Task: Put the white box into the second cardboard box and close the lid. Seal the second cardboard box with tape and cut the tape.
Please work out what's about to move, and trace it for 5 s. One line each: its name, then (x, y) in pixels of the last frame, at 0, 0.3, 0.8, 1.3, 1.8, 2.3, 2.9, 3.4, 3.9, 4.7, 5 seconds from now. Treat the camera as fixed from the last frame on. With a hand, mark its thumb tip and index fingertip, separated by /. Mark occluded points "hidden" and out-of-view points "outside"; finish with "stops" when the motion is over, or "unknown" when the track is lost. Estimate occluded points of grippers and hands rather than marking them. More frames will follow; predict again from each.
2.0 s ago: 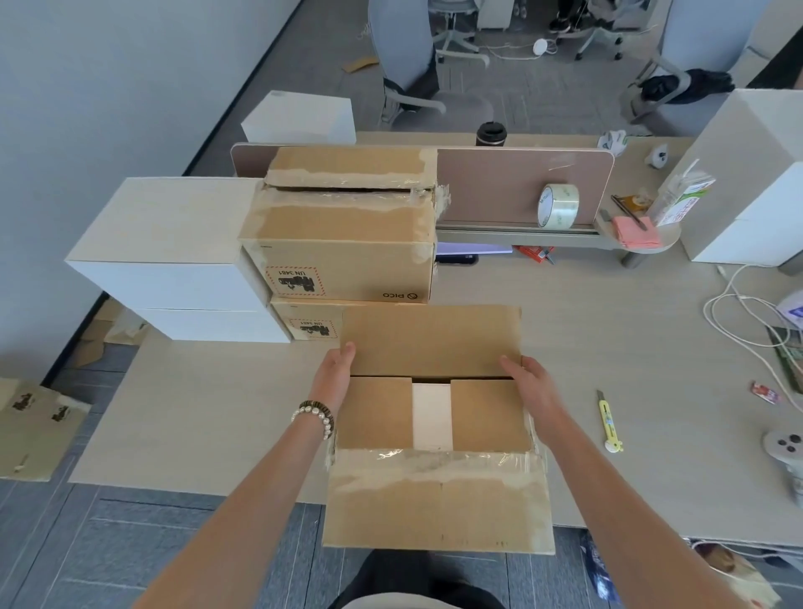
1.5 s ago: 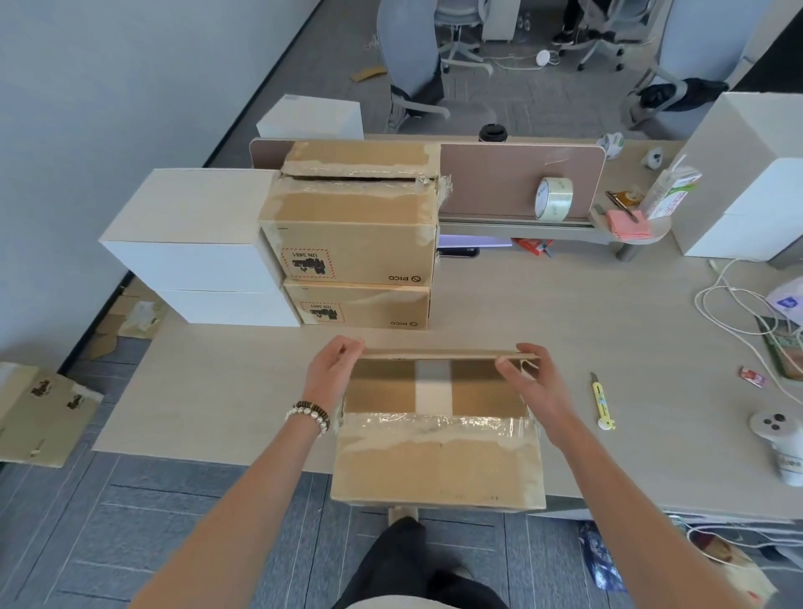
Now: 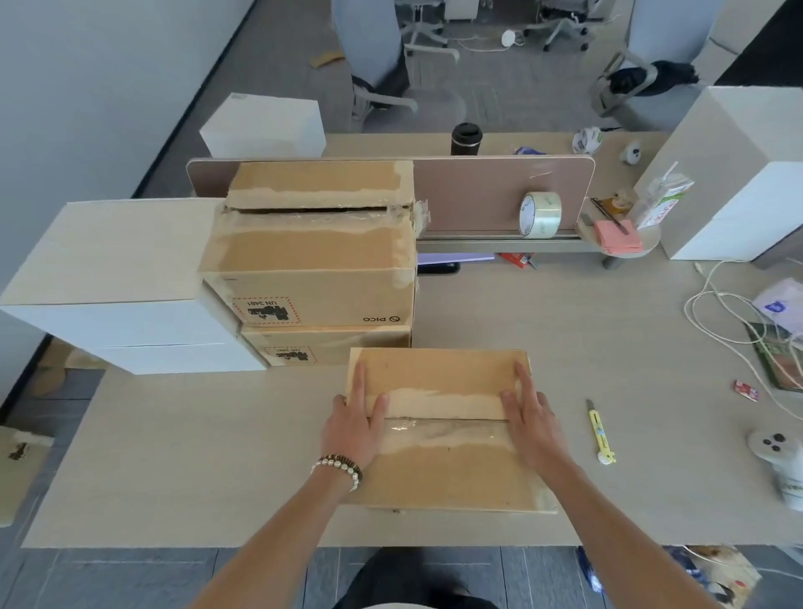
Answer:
brown cardboard box: (444, 429) (450, 417) stops
roll of clear packing tape: (541, 215) (541, 215) (541, 215) (541, 215) (541, 215) (541, 215) (542, 214) (556, 207) (562, 207) (530, 288) (488, 326)
left hand: (384, 394)/(360, 360) (385, 374)/(360, 343) (386, 375)/(362, 343) (412, 342)/(402, 348) (487, 266)/(480, 273) (532, 202)/(519, 213) (540, 183)/(523, 193) (555, 181)/(551, 184) (560, 172)/(555, 173) (501, 242)/(495, 245) (442, 295)/(437, 297)
right hand: (506, 391)/(516, 363) (508, 373)/(518, 346) (507, 373)/(519, 346) (523, 350)/(525, 333) (561, 289)/(567, 280) (571, 232)/(576, 230) (553, 207)/(550, 214) (569, 192)/(585, 206) (578, 189)/(586, 208) (546, 270)/(543, 277) (499, 306)/(493, 314)

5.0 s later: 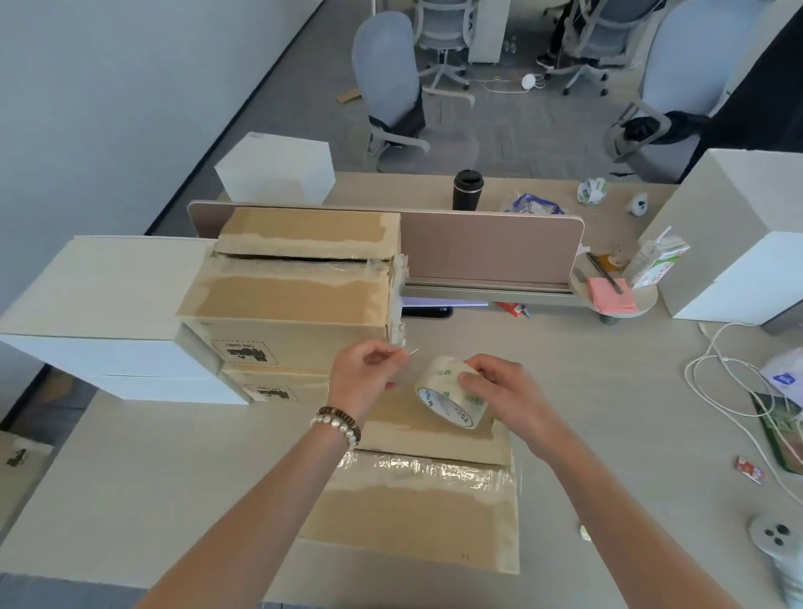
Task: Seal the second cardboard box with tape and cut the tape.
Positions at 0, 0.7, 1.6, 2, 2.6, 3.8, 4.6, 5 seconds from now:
brown cardboard box: (414, 475) (414, 475) (414, 475) (414, 475) (439, 478) (425, 479) stops
roll of clear packing tape: (452, 392) (362, 454) (368, 452) (371, 454) (376, 454) (385, 454) (445, 465) (452, 462)
left hand: (407, 356)/(403, 358) (314, 435)/(303, 447) (287, 432)/(276, 448) (299, 440)/(291, 456) (320, 447)/(306, 464) (364, 482)/(326, 406) (368, 481)/(327, 405) (370, 474)/(328, 408)
right hand: (460, 376)/(453, 383) (348, 435)/(353, 448) (349, 430)/(380, 448) (349, 428)/(373, 449) (354, 430)/(377, 451) (369, 437)/(403, 462) (421, 442)/(462, 467) (428, 438)/(455, 455)

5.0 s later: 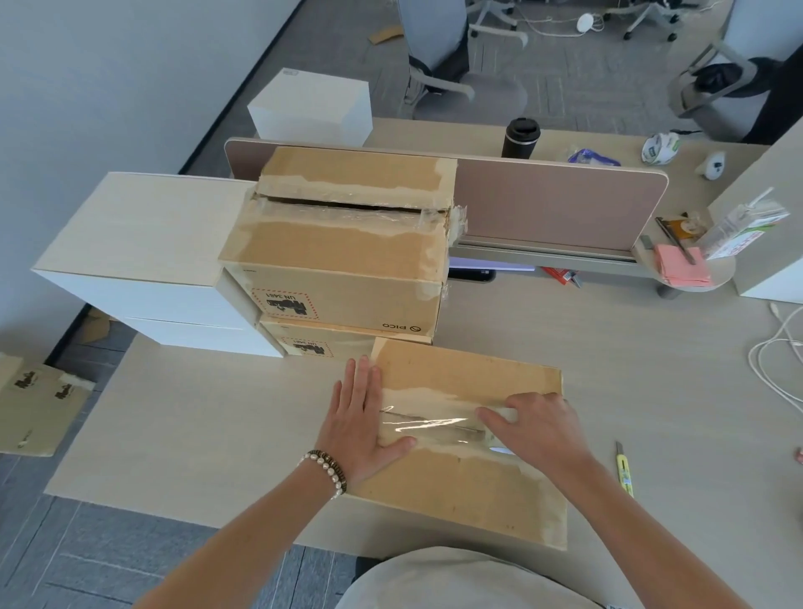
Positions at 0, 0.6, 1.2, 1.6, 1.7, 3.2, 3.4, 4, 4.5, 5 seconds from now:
roll of clear packing tape: (502, 431) (509, 429) (564, 439) (590, 451) (590, 450) (612, 459) (624, 461) (585, 457) (598, 463) (610, 467)
left hand: (415, 435)/(372, 366) (474, 461)/(432, 381) (477, 461)/(436, 383) (478, 461)/(439, 382) (477, 460)/(439, 383) (572, 481)/(541, 399) (571, 479)/(541, 398) (571, 478)/(564, 408) stops
right hand: (480, 404)/(508, 424) (507, 407)/(525, 428) (563, 411)/(612, 443) (571, 425)/(595, 443) (569, 427)/(597, 447) (597, 440)/(647, 465) (602, 440)/(645, 462) (566, 440)/(594, 462) (593, 442)/(621, 469) (605, 439)/(610, 475)

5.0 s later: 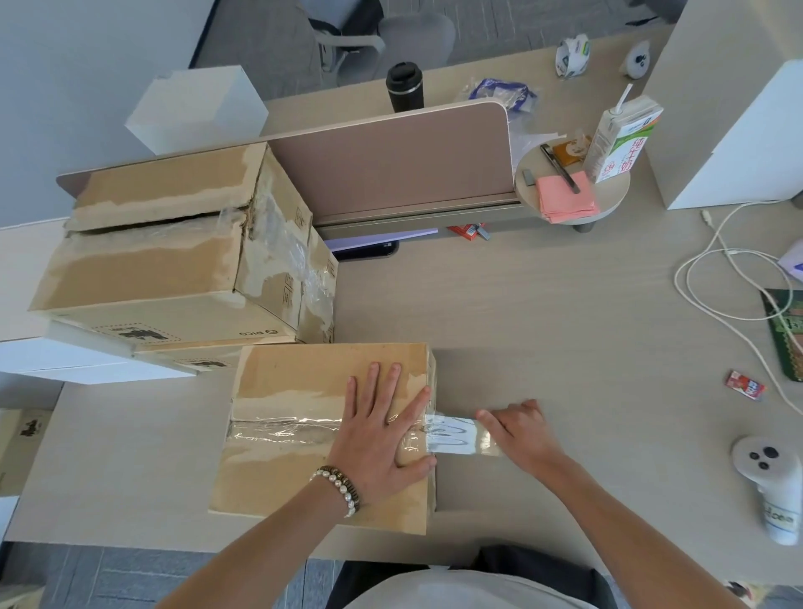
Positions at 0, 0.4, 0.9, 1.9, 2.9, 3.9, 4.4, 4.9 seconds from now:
brown cardboard box: (327, 433) (327, 432) (325, 433) (330, 437) (352, 433) stops
roll of clear packing tape: (493, 434) (492, 430) (500, 434) (517, 437) (513, 434) stops
yellow utility knife: (534, 460) (534, 460) (534, 460) (534, 460) (534, 460) (553, 460) (477, 442) (469, 443)
left hand: (433, 457)/(424, 384) (433, 457)/(423, 385) (432, 455)/(423, 386) (437, 458)/(427, 387) (486, 429)/(496, 423) (488, 426)/(497, 417) stops
right hand: (480, 408)/(501, 441) (481, 399)/(499, 430) (488, 403)/(504, 433) (513, 441)/(518, 425) (564, 462)/(561, 449) (554, 483)/(547, 472) (487, 456)/(477, 437) (484, 461)/(471, 462)

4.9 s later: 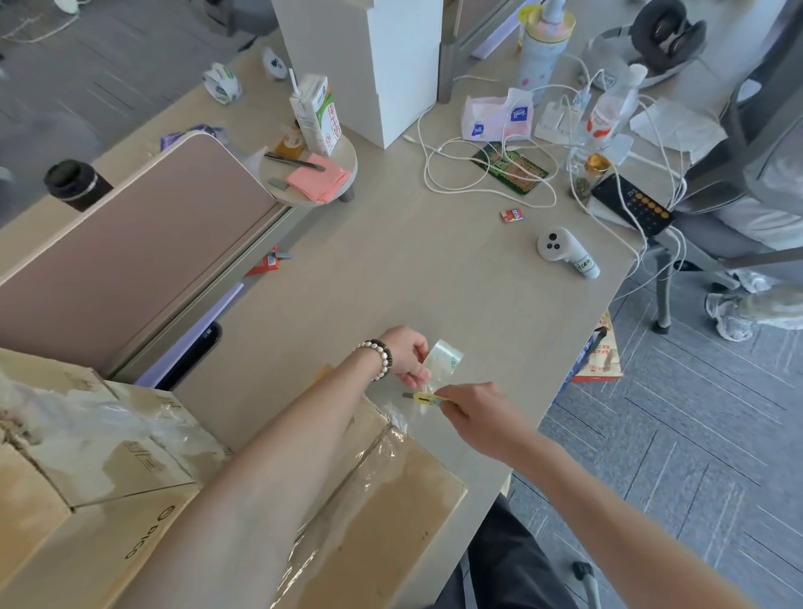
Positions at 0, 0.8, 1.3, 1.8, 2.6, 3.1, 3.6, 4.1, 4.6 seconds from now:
roll of clear packing tape: (440, 363) (440, 365) (441, 365) (443, 364) (434, 349) (435, 344) (432, 348) (426, 333) (354, 290)
yellow utility knife: (428, 398) (422, 401) (426, 400) (427, 414) (483, 354) (470, 319) (485, 324) (504, 330) hidden
left hand: (423, 378)/(422, 367) (417, 383)/(419, 372) (420, 386)/(421, 373) (424, 382)/(425, 370) (416, 367)/(417, 355) (421, 361)/(425, 350) (415, 362)/(400, 357) (391, 337)/(392, 337) (313, 279)/(307, 275)
right hand: (447, 397)/(441, 409) (440, 400)/(440, 411) (447, 395)/(451, 410) (446, 404)/(445, 420) (501, 360)/(494, 365) (479, 326)/(483, 323) (429, 338)/(430, 330) (425, 327)/(439, 323) (354, 282)/(379, 285)

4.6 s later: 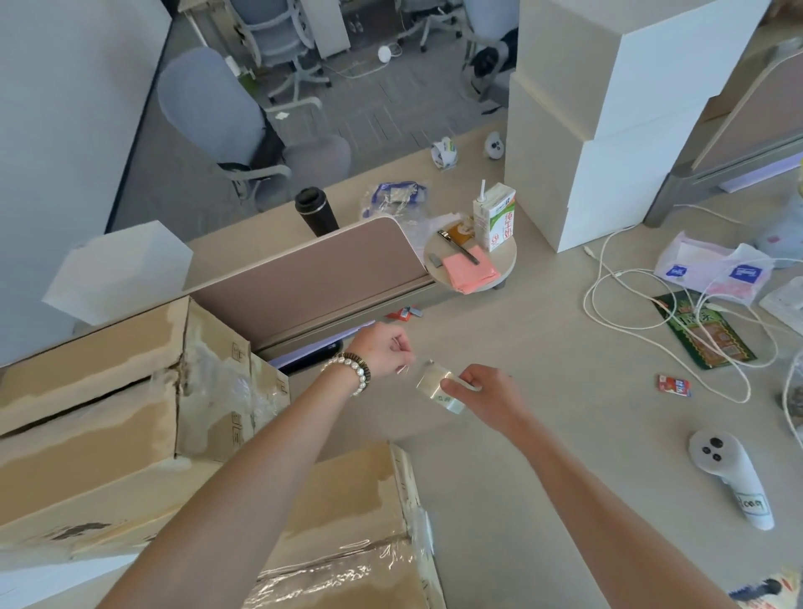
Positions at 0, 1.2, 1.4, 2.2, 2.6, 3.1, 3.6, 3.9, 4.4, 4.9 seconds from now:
brown cardboard box: (345, 546) (345, 546) (345, 546) (345, 546) (345, 546) (345, 546) (345, 546) (345, 546) (303, 582) (303, 581)
roll of clear packing tape: (443, 387) (382, 280) stops
left hand: (411, 361)/(406, 358) (375, 239)/(362, 236) (370, 235)/(359, 233) (362, 244)/(350, 240) (368, 241)/(354, 239) (366, 240)/(355, 230) (354, 315)/(346, 267) (371, 427)/(365, 379) (424, 576)/(381, 475) (421, 568)/(379, 484)
right hand: (445, 381)/(466, 395) (387, 276)/(405, 303) (381, 272)/(399, 299) (376, 270)/(394, 297) (376, 268)/(395, 294) (374, 265)/(391, 291) (403, 305)/(409, 312) (416, 400)/(424, 415) (429, 519)/(422, 496) (433, 531)/(439, 503)

